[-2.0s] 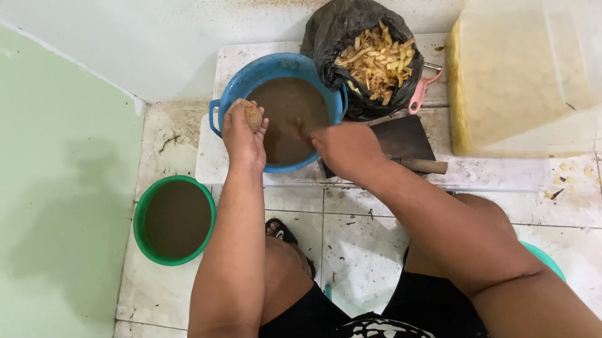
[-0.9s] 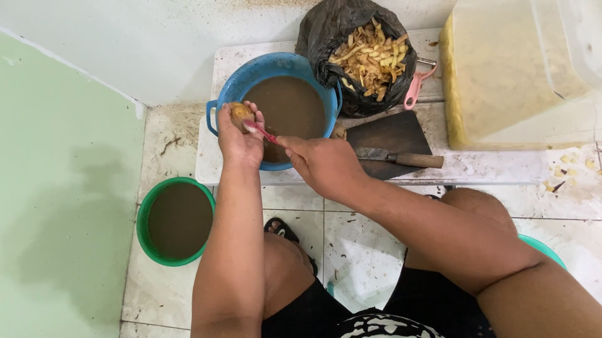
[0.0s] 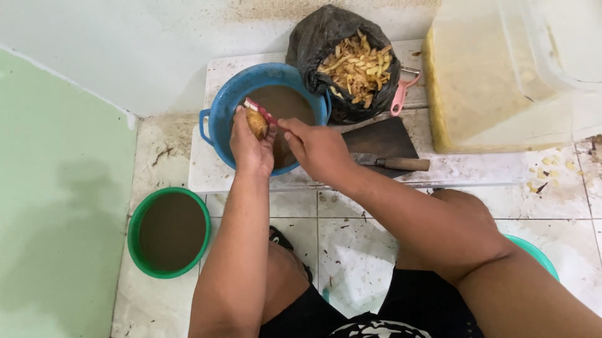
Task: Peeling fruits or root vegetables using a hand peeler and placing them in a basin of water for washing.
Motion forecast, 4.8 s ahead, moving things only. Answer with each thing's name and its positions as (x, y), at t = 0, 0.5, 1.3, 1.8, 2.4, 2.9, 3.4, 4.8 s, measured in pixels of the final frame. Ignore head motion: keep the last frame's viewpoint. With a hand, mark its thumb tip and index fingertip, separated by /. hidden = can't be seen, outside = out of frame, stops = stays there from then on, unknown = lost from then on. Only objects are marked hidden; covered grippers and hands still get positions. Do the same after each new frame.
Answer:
small yellow-brown potato: (257, 123) (249, 127) (249, 122) (232, 120) (260, 120) (251, 119) (243, 119) (247, 121)
red toothbrush: (269, 118) (265, 123) (267, 120) (294, 140) (270, 119) (265, 126) (264, 136) (273, 128)
left hand: (241, 104)/(249, 111) (234, 105)/(246, 111) (235, 100)/(243, 111) (212, 104)/(225, 109) (247, 102)/(251, 109) (239, 104)/(243, 112) (229, 107)/(235, 113) (228, 110)/(238, 107)
right hand: (289, 131)/(280, 124) (284, 142)/(280, 139) (284, 137)/(280, 136) (307, 150)/(310, 154) (286, 139)/(281, 127) (282, 155)/(278, 141) (283, 168)/(277, 154) (294, 141)/(284, 128)

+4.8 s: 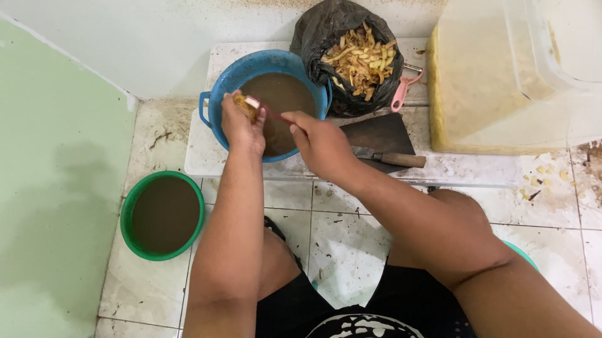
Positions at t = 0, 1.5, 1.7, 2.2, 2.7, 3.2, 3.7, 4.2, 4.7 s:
small yellow-brown potato: (246, 107) (241, 109) (241, 108) (247, 110) (262, 111) (247, 110) (235, 111) (248, 115) (239, 108)
red toothbrush: (272, 113) (280, 139) (264, 121) (262, 118) (268, 108) (259, 118) (254, 125) (263, 118) (279, 137)
left hand: (228, 94)/(238, 92) (227, 93)/(231, 98) (223, 93)/(232, 99) (230, 91)/(242, 96) (250, 90)/(257, 97) (228, 95)/(245, 93) (215, 101)/(230, 99) (234, 100)/(247, 104) (229, 91)/(233, 94)
right hand: (291, 128)/(283, 114) (292, 142)/(287, 144) (287, 137)/(278, 128) (285, 146)/(273, 126) (286, 128)/(275, 113) (282, 146)/(270, 125) (281, 154)/(269, 133) (282, 142)/(273, 124) (290, 142)/(284, 138)

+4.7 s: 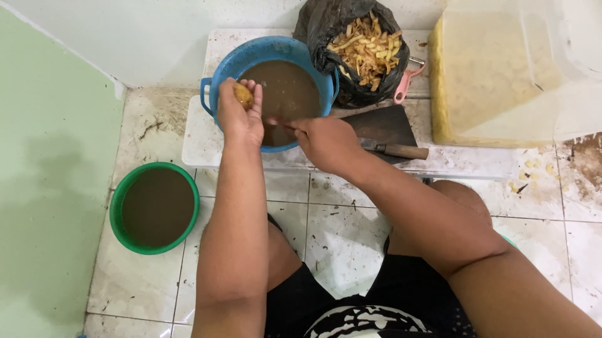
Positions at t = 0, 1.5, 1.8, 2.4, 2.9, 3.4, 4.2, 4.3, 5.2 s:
small yellow-brown potato: (243, 96) (257, 100) (251, 102) (269, 98) (269, 99) (265, 99) (274, 95) (260, 93) (263, 88)
red toothbrush: (287, 126) (271, 107) (274, 111) (272, 103) (275, 111) (277, 100) (281, 96) (276, 106) (275, 115)
left hand: (233, 77)/(236, 80) (239, 78)/(251, 81) (235, 83)/(247, 87) (247, 82)/(265, 85) (245, 83)/(261, 86) (249, 79)/(255, 85) (255, 82)/(269, 82) (245, 84)/(257, 80) (249, 76)/(251, 70)
right hand: (299, 131)/(291, 126) (289, 132)/(281, 115) (294, 141)/(283, 120) (292, 134)/(292, 131) (299, 140)/(288, 120) (300, 124)/(293, 112) (303, 116)/(293, 97) (304, 133)/(293, 113) (304, 137)/(290, 120)

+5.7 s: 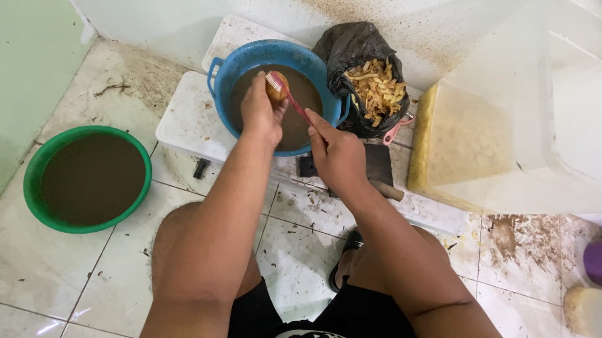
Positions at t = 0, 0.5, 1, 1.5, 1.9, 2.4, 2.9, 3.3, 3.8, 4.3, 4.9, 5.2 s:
small yellow-brown potato: (276, 88) (268, 90) (284, 96) (278, 97) (269, 94) (282, 100) (268, 94) (262, 96) (269, 97) (270, 96) (260, 95) (253, 91)
red toothbrush: (293, 103) (298, 134) (295, 104) (293, 105) (288, 101) (294, 97) (291, 105) (290, 110) (294, 104) (293, 103) (282, 104) (272, 114)
left hand: (262, 71)/(266, 81) (253, 68)/(258, 80) (269, 68)/(278, 79) (262, 71)/(269, 79) (253, 71)/(259, 78) (274, 75)/(276, 82) (255, 72)/(259, 78) (251, 70)/(258, 77) (256, 73)/(265, 81) (259, 71)/(264, 79) (247, 72)/(250, 78) (241, 75)/(245, 83)
right hand: (317, 130)/(310, 110) (311, 139)/(302, 132) (314, 125)/(304, 105) (310, 132)/(300, 107) (307, 136)/(297, 110) (310, 128)/(304, 103) (305, 141)/(299, 115) (303, 145)/(298, 119) (308, 136)/(301, 112) (304, 140)/(298, 114) (299, 136)/(290, 110) (293, 147)/(283, 125)

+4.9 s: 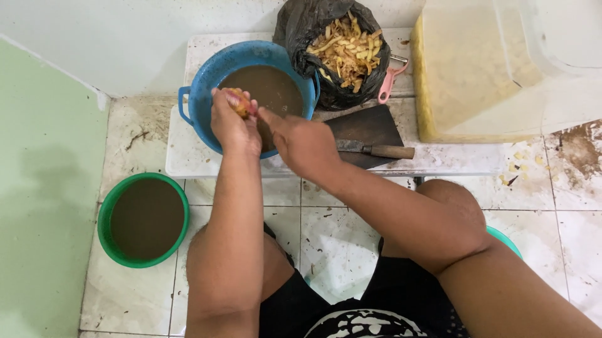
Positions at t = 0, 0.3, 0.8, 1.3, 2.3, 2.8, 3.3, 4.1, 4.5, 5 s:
small yellow-brown potato: (238, 103) (231, 102) (217, 96) (239, 95) (239, 102) (231, 98) (240, 99) (243, 104) (235, 105) (228, 105)
red toothbrush: (250, 108) (245, 121) (274, 139) (253, 107) (258, 107) (251, 118) (261, 96) (253, 104) (249, 105) (244, 123)
left hand: (216, 87)/(224, 91) (213, 92)/(223, 96) (193, 78)/(201, 86) (213, 84)/(231, 80) (217, 90)/(234, 92) (208, 90)/(227, 87) (217, 84)/(233, 83) (220, 89)/(238, 95) (208, 96)/(232, 100) (203, 97)/(225, 101)
right hand: (278, 132)/(260, 110) (276, 144)/(260, 127) (289, 142)/(291, 146) (281, 124)/(265, 105) (281, 136)/(269, 112) (280, 146)/(265, 121) (284, 121)/(274, 109) (277, 126)/(263, 107) (274, 130)/(260, 108) (271, 150)/(256, 129)

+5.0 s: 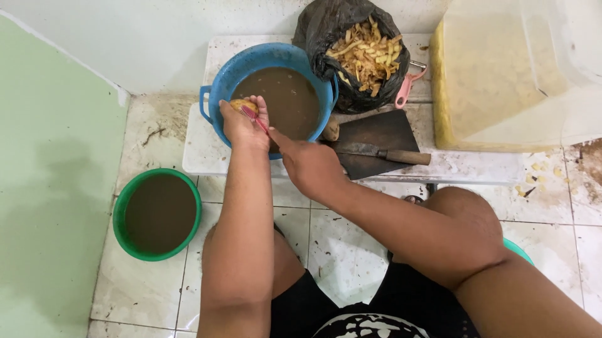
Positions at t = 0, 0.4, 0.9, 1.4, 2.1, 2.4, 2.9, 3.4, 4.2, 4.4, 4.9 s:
small yellow-brown potato: (244, 107) (245, 110) (264, 105) (261, 107) (261, 106) (264, 105) (249, 106) (264, 107) (234, 103) (256, 101) (264, 101)
red toothbrush: (261, 125) (267, 117) (273, 104) (276, 109) (280, 106) (281, 103) (271, 118) (279, 101) (294, 108) (281, 103) (278, 99)
left hand: (220, 99)/(241, 103) (225, 99)/(246, 105) (248, 92)/(264, 96) (243, 88)/(260, 89) (242, 87)/(262, 86) (244, 86)/(265, 87) (229, 91)/(250, 89) (246, 88)/(269, 87) (210, 81)/(224, 91) (234, 78)/(249, 85) (245, 81)/(252, 88)
right hand: (286, 153)/(272, 131) (290, 146)/(278, 123) (290, 134)/(281, 119) (298, 137)/(285, 112) (300, 134)/(290, 111) (302, 128)/(291, 107) (293, 147)/(282, 121) (299, 131)/(288, 108) (309, 121)/(299, 111) (302, 131)/(288, 109) (298, 127)/(286, 102)

